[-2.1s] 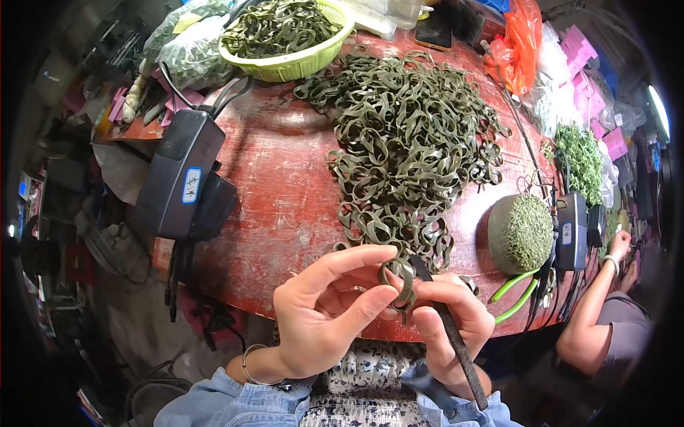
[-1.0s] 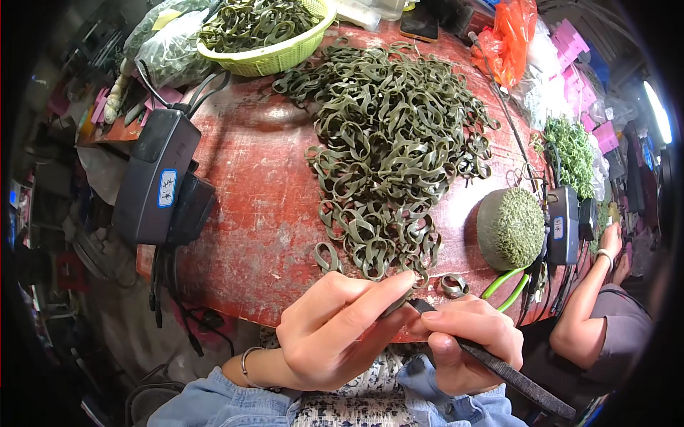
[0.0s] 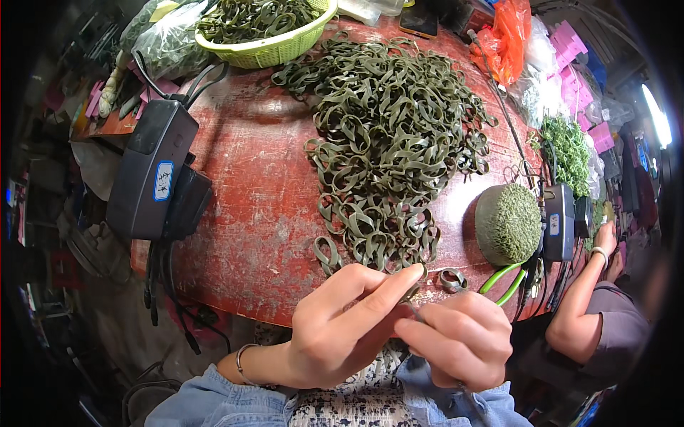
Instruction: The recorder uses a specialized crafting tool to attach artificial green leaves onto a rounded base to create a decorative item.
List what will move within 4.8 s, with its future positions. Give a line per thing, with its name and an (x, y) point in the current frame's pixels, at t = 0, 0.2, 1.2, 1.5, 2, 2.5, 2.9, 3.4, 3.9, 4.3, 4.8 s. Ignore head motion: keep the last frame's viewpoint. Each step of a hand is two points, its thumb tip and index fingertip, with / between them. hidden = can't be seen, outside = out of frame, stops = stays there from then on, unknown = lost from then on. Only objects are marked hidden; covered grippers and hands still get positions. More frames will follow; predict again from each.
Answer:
long black blade tool: (462, 386) (511, 330) (504, 347) (499, 344) (500, 313) (471, 317) (456, 323) (416, 335) (459, 348) (506, 357) (495, 365)
olive green rubber loop: (409, 295) (407, 293) (389, 307) (385, 309) (294, 246) (315, 268) (308, 264) (323, 290) (332, 327) (336, 343) (339, 333)
olive green rubber loop: (327, 255) (327, 255) (327, 255) (327, 255) (327, 255) (331, 259) (344, 267) (375, 276) (383, 305) (390, 326) (392, 320)
left hand: (392, 304)/(417, 269) (411, 311)/(419, 269) (390, 308)/(410, 285) (385, 305)/(406, 279) (286, 239)/(305, 216) (347, 269)/(324, 242) (350, 262)/(335, 244) (377, 295)/(366, 250) (389, 327)/(395, 269) (394, 353)/(403, 295) (394, 341)/(408, 290)
right hand: (405, 349)/(409, 324) (463, 295)/(465, 279) (478, 341)/(469, 287) (470, 344)/(449, 309) (484, 295)/(461, 277) (416, 285)/(407, 270) (389, 288)/(382, 272) (383, 296)/(394, 279) (452, 333)/(461, 286) (460, 362)/(434, 325) (452, 375)/(438, 329)

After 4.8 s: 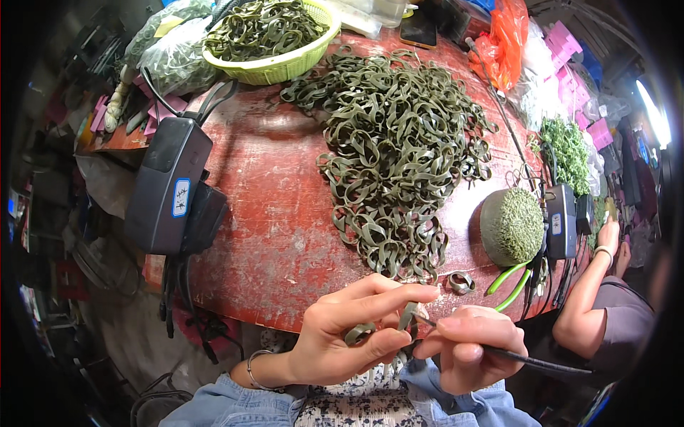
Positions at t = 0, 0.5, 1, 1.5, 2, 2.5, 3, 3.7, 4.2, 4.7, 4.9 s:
long black blade tool: (504, 353) (515, 333) (517, 326) (510, 369) (503, 370) (503, 366) (499, 379) (507, 374) (514, 366) (517, 353) (515, 351)
olive green rubber loop: (359, 334) (367, 329) (367, 330) (369, 334) (369, 336) (367, 338) (368, 340) (370, 349) (371, 341) (373, 327) (372, 332)
olive green rubber loop: (408, 319) (416, 319) (417, 319) (419, 316) (419, 318) (419, 321) (423, 334) (418, 318) (416, 311) (411, 310) (417, 324)
left hand: (410, 339)/(420, 292) (418, 335)/(426, 298) (420, 337)/(426, 301) (421, 335)/(430, 289) (422, 337)/(431, 291) (419, 335)/(431, 295) (420, 346)/(438, 311) (411, 328)/(430, 292) (408, 322)/(428, 284) (409, 310)/(427, 291) (410, 316)/(432, 298)
right hand: (466, 365)/(450, 324) (486, 339)/(458, 310) (481, 322)/(460, 301) (476, 365)/(474, 325) (468, 368)/(463, 331) (478, 367)/(466, 331) (471, 378)/(461, 339) (481, 373)/(455, 338) (492, 361)/(481, 324) (492, 343)/(477, 319) (492, 347)/(472, 323)

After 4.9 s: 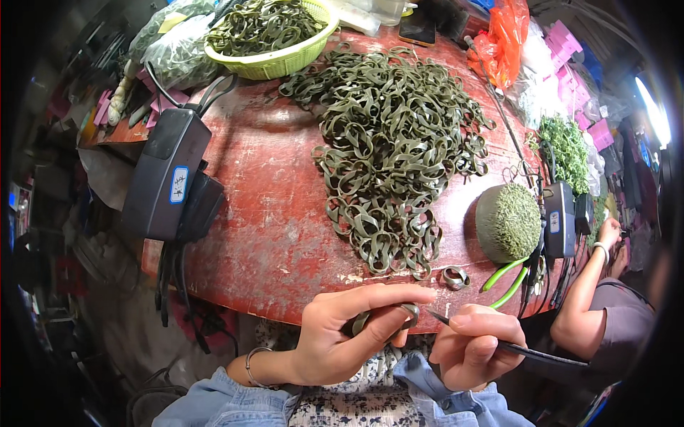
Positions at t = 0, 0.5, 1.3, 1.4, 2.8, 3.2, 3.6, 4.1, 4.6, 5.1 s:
long black blade tool: (507, 346) (503, 336) (502, 320) (501, 325) (453, 314) (391, 296) (419, 310) (476, 315) (453, 328) (446, 335)
olive green rubber loop: (360, 322) (355, 324) (355, 319) (356, 318) (301, 278) (312, 286) (342, 292) (333, 293) (333, 302) (343, 312)
olive green rubber loop: (406, 315) (401, 325) (398, 328) (398, 326) (325, 262) (317, 265) (329, 276) (345, 290) (346, 300) (355, 305)
olive green rubber loop: hidden hidden hidden hidden hidden hidden (385, 264) (399, 285) stops
left hand: (399, 307)/(422, 290) (396, 312)/(416, 306) (399, 315)/(421, 311) (399, 313)/(419, 311) (323, 249)/(337, 227) (332, 251)/(349, 247) (370, 266)/(383, 238) (382, 293)/(387, 295) (385, 301)/(394, 291) (394, 301)/(393, 260)
right hand: (482, 341)/(462, 315) (481, 344)/(443, 326) (484, 318)/(446, 312) (487, 326)/(445, 318) (419, 275)/(420, 262) (376, 275)/(387, 260) (395, 279)/(403, 268) (436, 294)/(429, 275) (406, 318)/(407, 302) (405, 317)/(419, 283)

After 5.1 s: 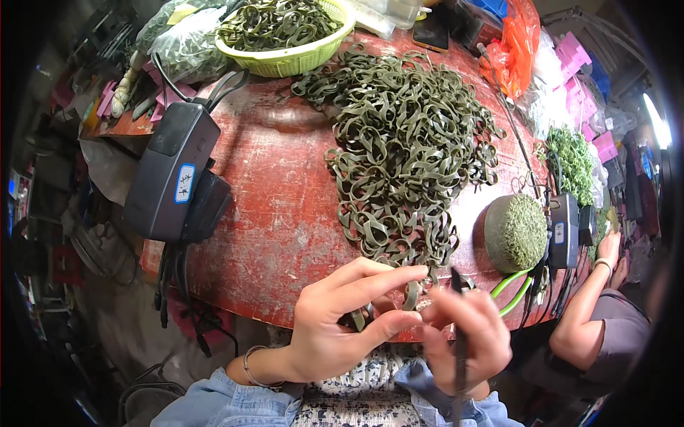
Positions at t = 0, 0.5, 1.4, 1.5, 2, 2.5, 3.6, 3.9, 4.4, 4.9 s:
long black blade tool: (461, 344) (507, 357) (519, 349) (516, 349) (518, 347) (521, 350) (551, 290) (541, 336) (545, 325) (538, 294)
olive green rubber loop: (356, 320) (363, 333) (371, 338) (369, 336) (370, 338) (371, 340) (372, 334) (370, 341) (373, 340) (379, 345)
olive green rubber loop: (369, 313) (375, 329) (384, 332) (382, 331) (383, 333) (384, 336) (387, 329) (384, 337) (387, 334) (392, 340)
olive green rubber loop: (413, 296) (422, 330) (428, 329) (425, 328) (430, 332) (431, 333) (430, 329) (431, 333) stops
left hand: (408, 310)/(410, 268) (417, 347)/(436, 309) (425, 343)/(442, 311) (422, 341)/(436, 311) (421, 341)/(442, 312) (424, 346)/(447, 315) (426, 344)/(442, 321) (427, 344)/(450, 319) (428, 340)/(451, 319) (428, 346)/(446, 322)
right hand: (419, 325)/(435, 292) (486, 367)/(460, 330) (506, 345)/(477, 316) (499, 350)/(471, 320) (507, 358)/(471, 331) (514, 359)/(478, 336) (547, 280)/(507, 284) (536, 348)/(490, 335) (536, 338)/(489, 340) (522, 292)/(485, 289)

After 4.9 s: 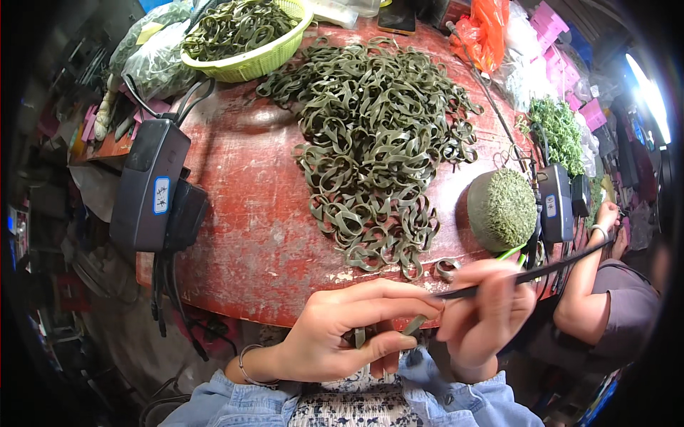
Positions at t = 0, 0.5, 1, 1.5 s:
long black blade tool: (524, 276) (509, 361) (518, 345) (518, 331)
olive green rubber loop: (358, 337) (352, 330) (345, 333) (340, 344)
olive green rubber loop: (371, 332) (366, 322) (359, 327) (353, 340)
olive green rubber loop: (414, 326) (410, 319) (395, 338) (390, 354)
left hand: (409, 337)/(426, 311) (406, 325)/(421, 303) (399, 318)/(418, 311) (397, 339)/(424, 316)
right hand: (505, 275)/(463, 274) (486, 361)/(467, 317) (488, 355)/(463, 322) (502, 339)/(438, 330)

